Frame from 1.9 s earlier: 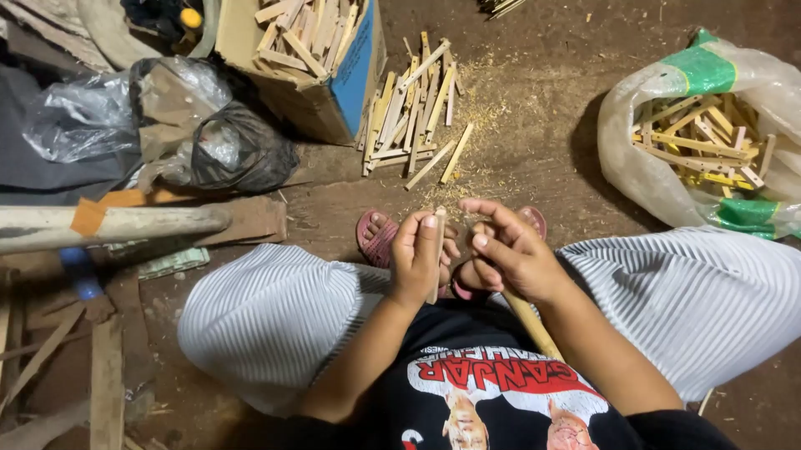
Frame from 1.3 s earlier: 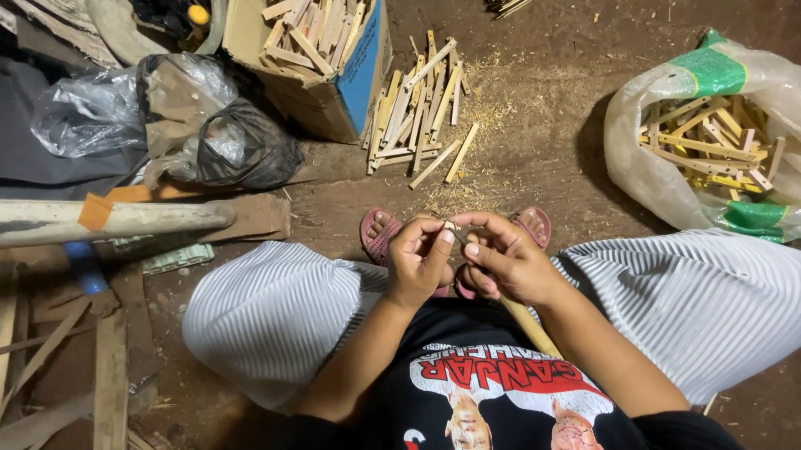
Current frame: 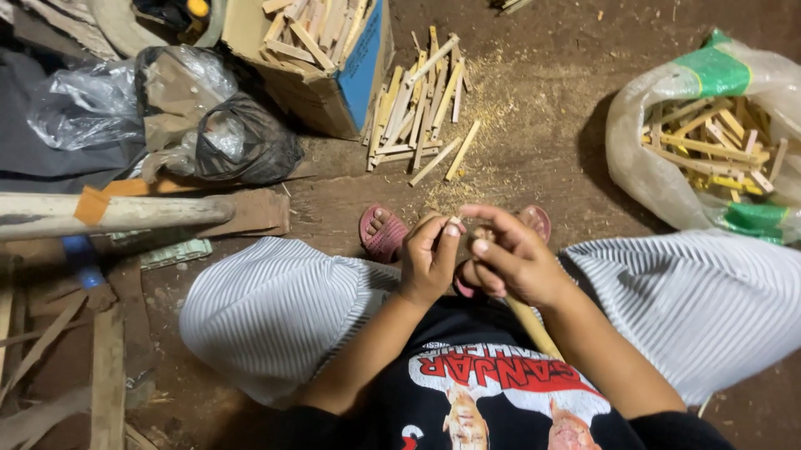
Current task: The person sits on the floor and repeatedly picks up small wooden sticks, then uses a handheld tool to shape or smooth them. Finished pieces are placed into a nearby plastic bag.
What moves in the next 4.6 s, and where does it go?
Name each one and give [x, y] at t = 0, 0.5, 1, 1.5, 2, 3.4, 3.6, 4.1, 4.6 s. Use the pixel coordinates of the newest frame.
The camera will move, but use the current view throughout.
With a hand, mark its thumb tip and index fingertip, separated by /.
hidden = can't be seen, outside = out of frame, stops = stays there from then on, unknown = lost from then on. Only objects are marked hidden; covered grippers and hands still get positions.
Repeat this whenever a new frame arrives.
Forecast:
carving knife with long bamboo handle: [524, 316] [523, 305] [536, 296] [528, 303] [544, 294] [516, 296] [515, 290] [526, 296] [519, 300]
pale wooden stick: [451, 238] [422, 231] [451, 278] [455, 222] [457, 231] [447, 225] [451, 220] stops
left hand: [449, 223]/[461, 233] [361, 192]/[399, 200] [473, 254]/[480, 230] [460, 226]/[461, 201] [471, 230]/[477, 219] [449, 215]/[448, 215] [454, 211]/[453, 213] stops
right hand: [478, 248]/[464, 209] [474, 235]/[465, 225] [475, 228]/[476, 188] [478, 226]/[472, 196] [509, 214]/[499, 188] [475, 231]/[461, 206] [477, 228]/[463, 202] [486, 223]/[473, 190] [474, 233]/[462, 203]

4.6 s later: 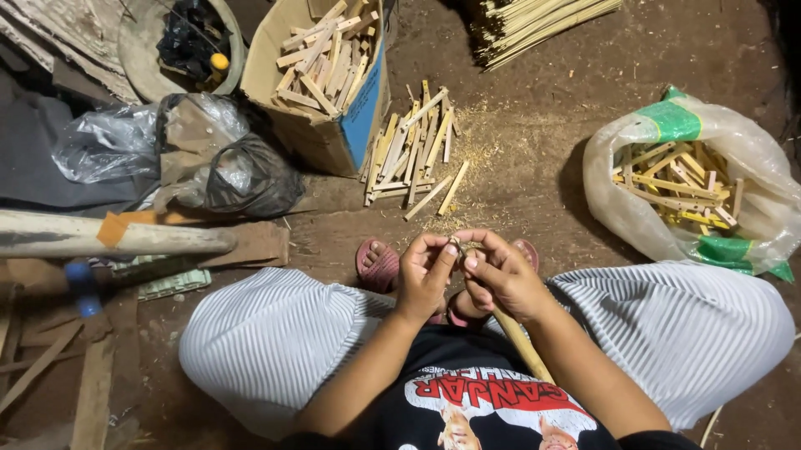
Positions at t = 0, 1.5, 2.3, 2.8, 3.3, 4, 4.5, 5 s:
carving knife with long bamboo handle: [511, 328] [515, 323] [535, 321] [516, 324] [516, 324] [556, 328] [699, 295] [691, 298]
pale wooden stick: [449, 252] [447, 248] [448, 261] [439, 264] [437, 288] [464, 283] [743, 186] hidden
yellowish wooden stick: [453, 188] [453, 188] [453, 188] [453, 188] [453, 188] [453, 188] [461, 176] [494, 183]
left hand: [450, 247]/[449, 244] [446, 239]/[455, 239] [445, 253]/[464, 265] [438, 248]/[456, 265] [447, 247]/[456, 250] [487, 256]/[488, 253] [461, 199]/[459, 183] [500, 164]/[492, 151]
right hand: [468, 264]/[457, 237] [474, 256]/[464, 227] [501, 241]/[492, 220] [476, 256]/[464, 236] [473, 259]/[460, 235] [496, 246]/[497, 230] outside [700, 186]/[683, 160]

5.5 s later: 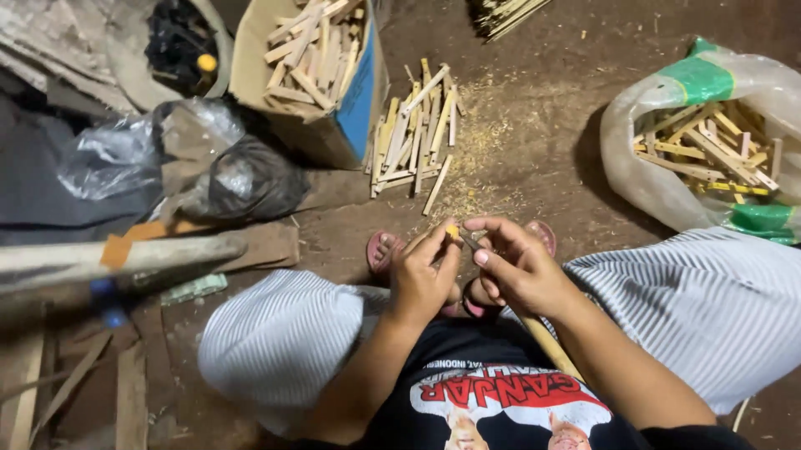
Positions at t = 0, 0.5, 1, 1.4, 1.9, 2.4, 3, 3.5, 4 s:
carving knife with long bamboo handle: [532, 325] [534, 341] [545, 328] [530, 341] [532, 339] [539, 327] [531, 337] [536, 331] [521, 339]
yellowish wooden stick: [451, 238] [459, 251] [461, 252] [455, 251] [462, 253] [455, 256] [458, 251] [453, 256] [446, 254]
left hand: [457, 241]/[453, 217] [460, 258]/[460, 233] [465, 256]/[472, 233] [456, 253]/[452, 245] [467, 256]/[459, 253] [446, 243]/[457, 233] [452, 250]/[451, 249] [450, 256]/[454, 256] [441, 252]/[448, 248]
right hand: [481, 256]/[470, 226] [481, 268]/[468, 240] [504, 254]/[494, 219] [478, 274]/[464, 241] [479, 274]/[463, 243] [493, 256]/[480, 224] [475, 269]/[461, 241] [486, 253]/[471, 231] [468, 278]/[456, 240]

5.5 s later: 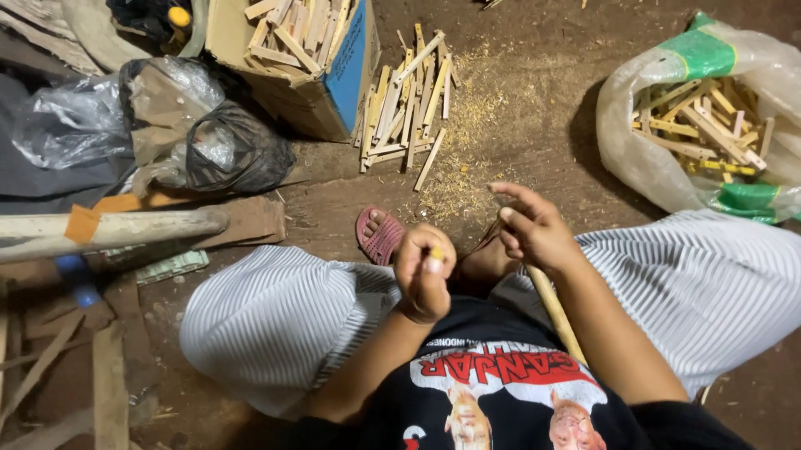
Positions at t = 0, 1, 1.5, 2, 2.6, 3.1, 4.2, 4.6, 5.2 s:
carving knife with long bamboo handle: [546, 292] [552, 298] [545, 298] [535, 306] [530, 309] [529, 311] [526, 315] [541, 299] [528, 315]
yellowish wooden stick: [436, 255] [462, 223] [462, 241] [463, 229] [461, 220] [460, 225] [461, 227] [476, 248] [460, 231]
left hand: [435, 254]/[445, 256] [415, 197]/[442, 209] [475, 235]/[470, 208] [469, 231]/[465, 217] [459, 222]/[463, 212] [463, 226]/[465, 228] [458, 229]/[459, 230] [473, 239]/[470, 241] [460, 232]/[464, 229]
right hand: [503, 213]/[493, 187] [507, 233]/[506, 209] [502, 222]/[493, 193] [488, 232]/[474, 207] [487, 245]/[476, 207] [484, 246]/[471, 217] [479, 249]/[466, 216] [495, 227]/[483, 204] [483, 254]/[471, 221]

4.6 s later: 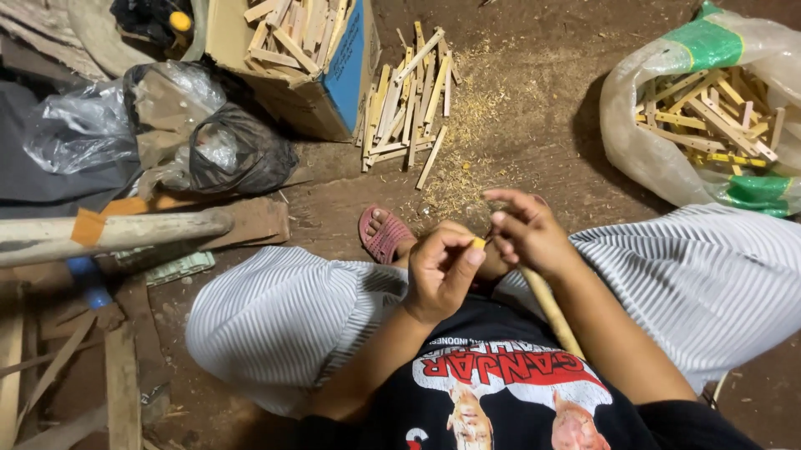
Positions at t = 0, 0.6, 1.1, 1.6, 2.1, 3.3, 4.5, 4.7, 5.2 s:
carving knife with long bamboo handle: [543, 295] [529, 311] [532, 312] [559, 296] [658, 286] [646, 255] [521, 314] stops
yellowish wooden stick: [476, 245] [460, 228] [466, 229] [461, 247] [572, 187] hidden hidden hidden hidden
pale wooden stick: [432, 157] [432, 157] [432, 157] [432, 157] [432, 157] [493, 186] [443, 235] [439, 236] [435, 254]
left hand: [472, 237]/[469, 238] [459, 229]/[464, 227] [465, 233]/[469, 234] [467, 242]/[473, 255] [516, 214]/[515, 201] [462, 158]/[453, 146] [456, 238]/[438, 231] [455, 236]/[438, 233] [443, 229]/[434, 214]
right hand: [495, 223]/[483, 201] [482, 251]/[470, 218] [486, 251]/[470, 217] [520, 216]/[513, 191] [624, 164]/[643, 127] [627, 145]/[612, 116] [463, 249]/[451, 218] [467, 246]/[453, 219] [472, 251]/[456, 214]

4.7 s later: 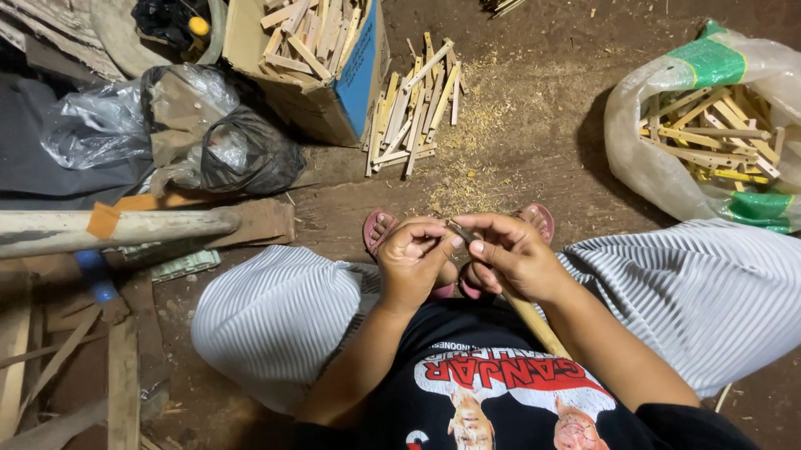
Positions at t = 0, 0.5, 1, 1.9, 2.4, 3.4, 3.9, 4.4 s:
carving knife with long bamboo handle: [526, 311] [528, 316] [525, 315] [526, 313] [531, 311] [546, 300] [552, 297] [536, 310]
pale wooden stick: [444, 238] [440, 256] [447, 245] [451, 240] [454, 236] [453, 234] [471, 227] [466, 225]
left hand: [460, 239]/[443, 235] [448, 232]/[439, 217] [453, 234]/[444, 225] [450, 231]/[448, 226] [444, 224]/[453, 216] [404, 202]/[426, 209] [479, 233]/[482, 212] [475, 224]/[474, 227]
right hand: [472, 248]/[458, 222] [477, 253]/[461, 216] [471, 252]/[457, 221] [472, 248]/[457, 219] [486, 247]/[471, 209] [491, 223]/[486, 207] [508, 210]/[500, 187] [485, 239]/[477, 209]

